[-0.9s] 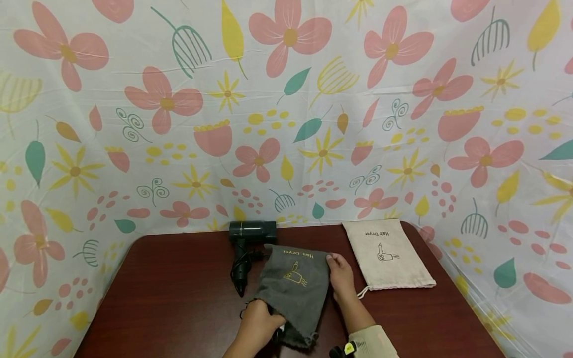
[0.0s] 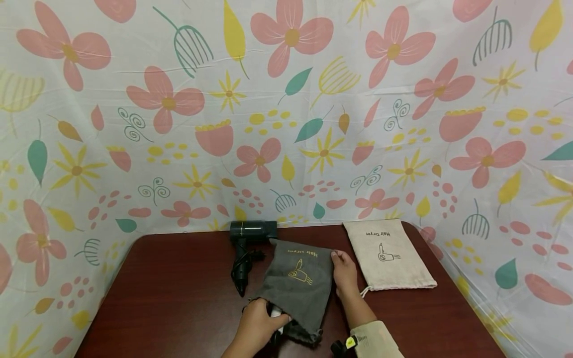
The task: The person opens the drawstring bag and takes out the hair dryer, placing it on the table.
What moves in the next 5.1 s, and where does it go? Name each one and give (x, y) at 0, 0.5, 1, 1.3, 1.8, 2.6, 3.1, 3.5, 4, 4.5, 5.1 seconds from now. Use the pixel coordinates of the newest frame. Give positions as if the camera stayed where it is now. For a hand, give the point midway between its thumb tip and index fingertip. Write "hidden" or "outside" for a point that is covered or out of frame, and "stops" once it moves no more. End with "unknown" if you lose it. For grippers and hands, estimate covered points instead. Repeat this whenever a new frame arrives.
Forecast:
dark gray drawstring bag: (299, 285) (300, 284) (302, 281) (302, 281) (300, 281) (299, 283) (300, 282) (300, 281) (300, 279) (302, 277) (304, 273)
white hair dryer with black cord: (277, 314) (275, 314) (273, 310) (270, 309) (268, 309) (268, 306) (268, 306) (266, 305) stops
left hand: (296, 310) (293, 310) (288, 305) (285, 306) (281, 306) (279, 299) stops

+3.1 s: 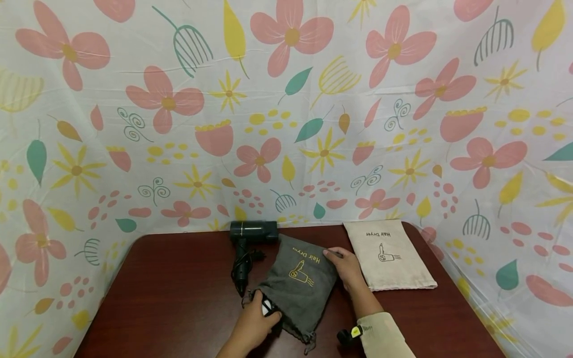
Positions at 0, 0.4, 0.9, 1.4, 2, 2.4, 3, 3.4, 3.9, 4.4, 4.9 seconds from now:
dark gray drawstring bag: (300, 282) (300, 281) (301, 279) (302, 277) (304, 274) (305, 272) (306, 275) (308, 278) stops
right hand: (334, 251) (337, 249) (341, 247) (344, 246) (349, 244) (349, 245) (350, 241) (346, 240) (343, 245) (346, 245) (348, 243)

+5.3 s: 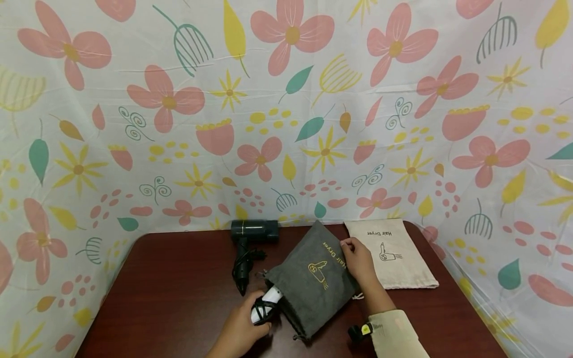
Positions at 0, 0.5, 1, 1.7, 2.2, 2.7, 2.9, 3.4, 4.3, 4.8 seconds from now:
white hair dryer with black cord: (268, 303) (268, 302) (269, 301) (270, 300) (270, 298) (270, 298) (269, 296) (269, 294) (268, 289) (268, 287)
right hand: (351, 243) (353, 242) (354, 242) (356, 242) (357, 242) (357, 242) (355, 241) (353, 248) (349, 277) (342, 286)

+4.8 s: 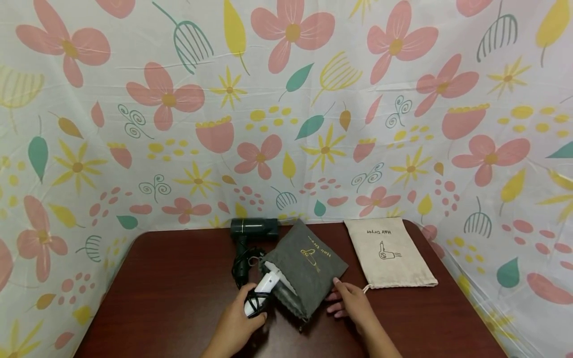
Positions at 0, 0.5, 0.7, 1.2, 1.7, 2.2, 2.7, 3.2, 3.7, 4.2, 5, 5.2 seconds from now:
dark gray drawstring bag: (305, 268) (307, 267) (307, 267) (308, 266) (309, 265) (310, 263) (311, 262) (312, 260) stops
white hair dryer with black cord: (268, 285) (269, 284) (270, 283) (271, 283) (272, 283) (274, 283) (277, 282) (279, 284) (281, 285) stops
right hand: (342, 284) (344, 275) (345, 272) (345, 267) (352, 264) (353, 260) (353, 257) (352, 248) (351, 246) (352, 249) (350, 244) (350, 243)

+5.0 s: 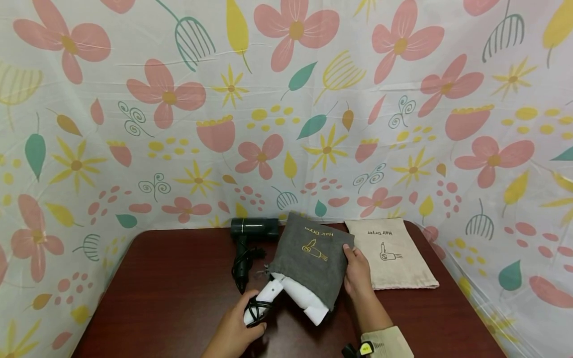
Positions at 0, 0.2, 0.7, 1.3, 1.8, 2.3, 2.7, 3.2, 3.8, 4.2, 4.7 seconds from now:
white hair dryer with black cord: (286, 288) (286, 288) (287, 289) (289, 293) (290, 295) (292, 297) (293, 299) (294, 301) (294, 303) (294, 302) (289, 297)
left hand: (274, 309) (273, 309) (272, 309) (273, 312) (274, 313) (275, 316) (275, 317) (276, 320) (276, 325) (275, 324) (270, 320)

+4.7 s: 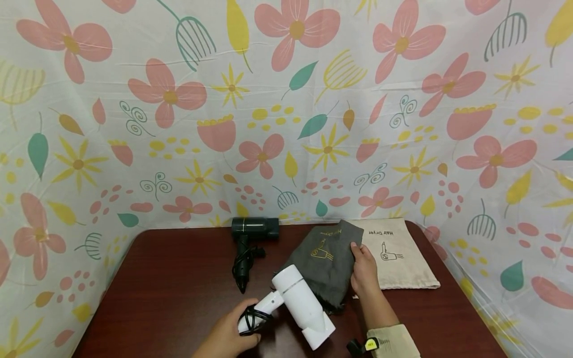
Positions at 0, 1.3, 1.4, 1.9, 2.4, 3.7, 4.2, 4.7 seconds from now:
dark gray drawstring bag: (323, 262) (329, 262) (329, 262) (331, 261) (332, 259) (341, 257) (345, 256) (351, 256)
white hair dryer with black cord: (289, 296) (266, 270) (264, 268) (249, 259) (239, 254) (222, 245) (214, 242) (206, 240)
left hand: (270, 319) (255, 297) (253, 295) (242, 288) (234, 284) (222, 273) (218, 270) (212, 268)
right hand: (361, 244) (364, 241) (364, 240) (367, 239) (368, 237) (378, 230) (381, 228) (387, 229)

